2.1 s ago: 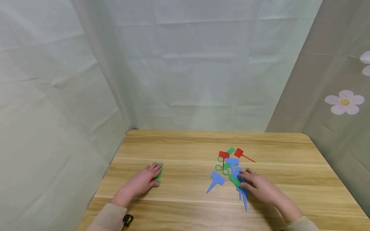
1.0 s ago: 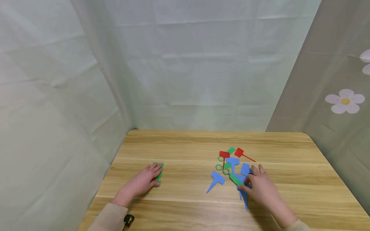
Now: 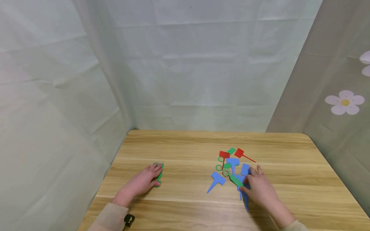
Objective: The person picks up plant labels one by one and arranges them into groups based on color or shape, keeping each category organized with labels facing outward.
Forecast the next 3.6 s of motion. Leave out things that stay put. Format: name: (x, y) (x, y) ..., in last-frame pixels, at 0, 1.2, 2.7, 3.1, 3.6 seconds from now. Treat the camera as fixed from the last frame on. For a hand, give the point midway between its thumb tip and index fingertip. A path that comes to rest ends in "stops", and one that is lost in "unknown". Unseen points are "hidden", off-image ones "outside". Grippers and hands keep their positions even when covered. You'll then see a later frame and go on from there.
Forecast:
green ring-top plant label: (235, 180) (233, 181) (218, 175) (199, 173) (177, 174)
right hand: (236, 190) (236, 191) (219, 170) (200, 165) (176, 165)

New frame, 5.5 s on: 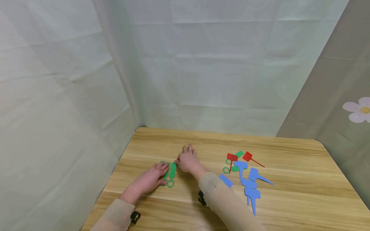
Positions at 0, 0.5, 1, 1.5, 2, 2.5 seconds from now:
right hand: (170, 162) (170, 164) (170, 164) (170, 163) (171, 161) (180, 157)

